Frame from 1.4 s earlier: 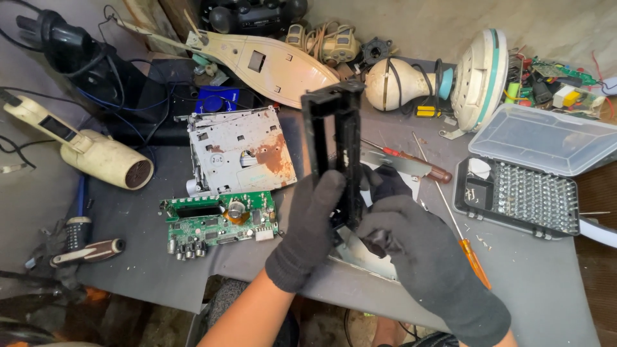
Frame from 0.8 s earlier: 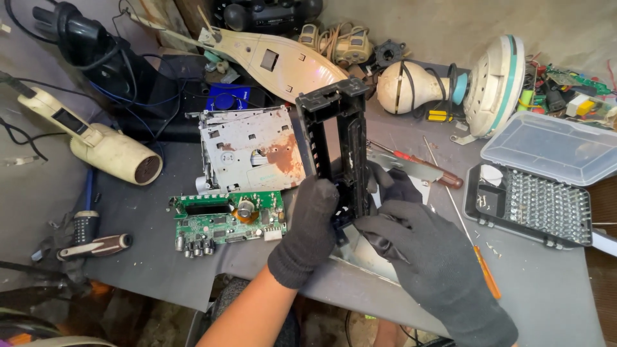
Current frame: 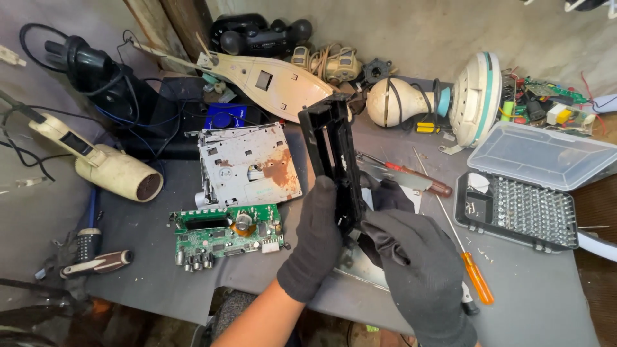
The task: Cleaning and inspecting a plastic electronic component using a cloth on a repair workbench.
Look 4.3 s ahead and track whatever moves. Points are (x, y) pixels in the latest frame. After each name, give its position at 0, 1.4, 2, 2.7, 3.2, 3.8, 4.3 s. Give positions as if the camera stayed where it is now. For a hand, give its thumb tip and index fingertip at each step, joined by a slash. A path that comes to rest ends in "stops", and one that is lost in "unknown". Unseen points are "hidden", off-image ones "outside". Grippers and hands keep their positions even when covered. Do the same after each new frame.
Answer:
black plastic stereo faceplate frame: (335, 169) (338, 166) (339, 170) (342, 163) (349, 165) (393, 184) (391, 192)
dark grey cleaning cloth: (388, 224) (392, 230) (399, 237) (382, 232) (383, 232) (392, 242) (397, 239)
left hand: (323, 177)/(371, 182) (318, 172)/(365, 188) (319, 170)/(365, 192) (329, 158)/(356, 201) (338, 171)/(346, 211) (384, 212)/(389, 209) (388, 220)/(400, 208)
right hand: (379, 230)/(372, 215) (349, 257)/(332, 237) (387, 265)/(375, 238) (369, 254)/(346, 220) (392, 236)/(367, 207) (371, 235)/(375, 213) (379, 241)/(373, 244)

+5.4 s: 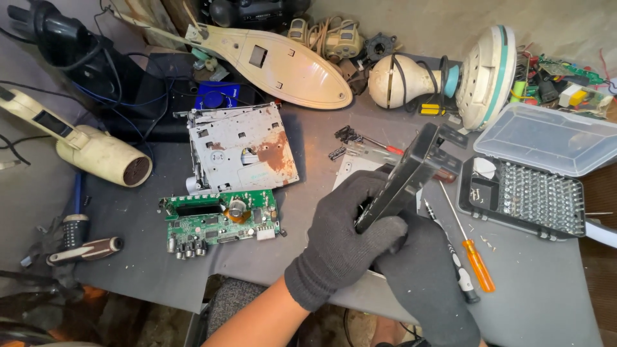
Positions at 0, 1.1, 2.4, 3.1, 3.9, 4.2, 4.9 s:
black plastic stereo faceplate frame: (403, 180) (385, 179) (358, 185) (383, 169) (389, 181) (379, 185) (325, 165)
dark grey cleaning cloth: (395, 241) (419, 226) (449, 239) (378, 245) (379, 250) (381, 239) (410, 220)
left hand: (400, 220)/(402, 197) (398, 228)/(393, 191) (394, 214)/(386, 217) (377, 198)/(384, 178) (389, 211)/(399, 188) (381, 213)/(384, 211) (319, 178)/(364, 166)
right hand: (384, 238)/(389, 240) (433, 195)/(424, 170) (411, 204)/(399, 236) (375, 238)/(390, 253) (370, 234)/(374, 243) (374, 235)/(382, 242) (416, 205)/(394, 183)

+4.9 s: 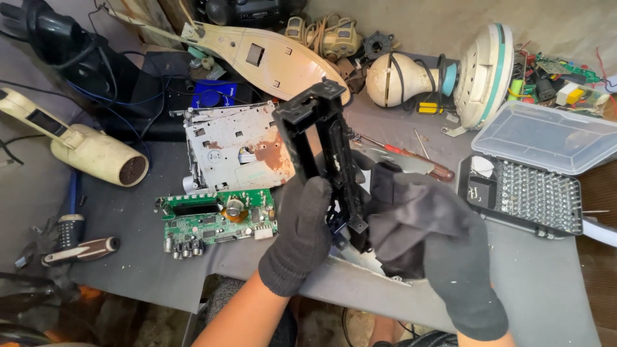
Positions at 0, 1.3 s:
black plastic stereo faceplate frame: (325, 164) (344, 169)
dark grey cleaning cloth: (410, 220) (377, 221)
left hand: (318, 178)/(363, 165) (344, 163)/(353, 186)
right hand: (416, 204)/(394, 182) (364, 238)/(349, 216)

